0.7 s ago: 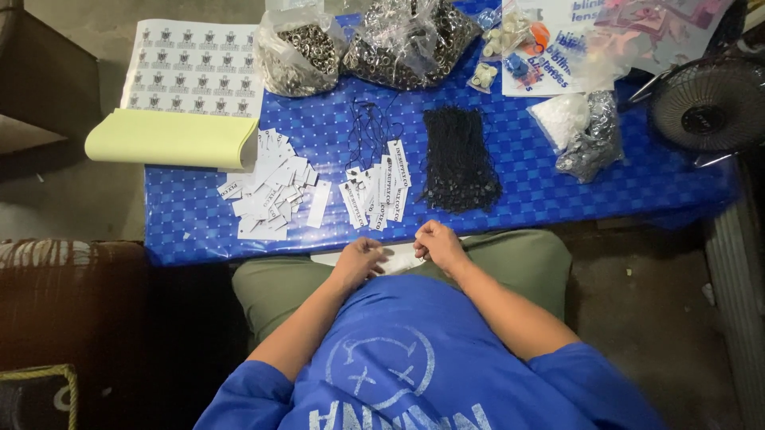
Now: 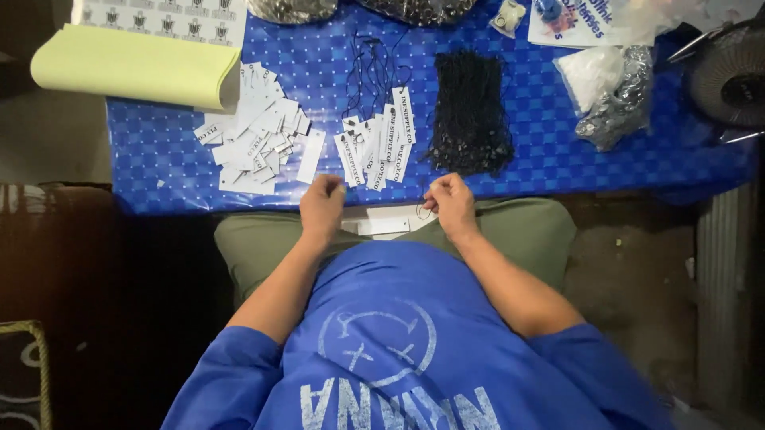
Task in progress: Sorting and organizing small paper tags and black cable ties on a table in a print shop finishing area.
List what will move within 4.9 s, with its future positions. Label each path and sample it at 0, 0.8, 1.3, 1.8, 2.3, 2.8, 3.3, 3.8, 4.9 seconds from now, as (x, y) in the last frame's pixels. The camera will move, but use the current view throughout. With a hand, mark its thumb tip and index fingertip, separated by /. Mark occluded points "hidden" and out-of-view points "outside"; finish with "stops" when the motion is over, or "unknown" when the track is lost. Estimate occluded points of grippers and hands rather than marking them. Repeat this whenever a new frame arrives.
white paper tag: (384, 223) (394, 222) (382, 218) (383, 189) (393, 177) (400, 182) (379, 179) (391, 187) (381, 198)
black string tie: (424, 208) (431, 201) (433, 200) (408, 181) (412, 180) (411, 181) (403, 188) (401, 186) (389, 197)
left hand: (342, 191)/(341, 181) (385, 221)/(384, 215) (379, 219)/(374, 217) (381, 158)/(398, 167) (404, 191)/(387, 165) (406, 187)/(409, 175) (387, 190)/(377, 170) (394, 195)/(397, 178) (376, 184)/(375, 191)
right hand: (432, 186)/(431, 191) (446, 180)/(444, 184) (446, 180)/(444, 184) (412, 164)/(413, 170) (414, 177)/(411, 182) (413, 181)/(410, 180) (409, 177)/(408, 185) (404, 181)/(406, 185) (381, 214)/(382, 187)

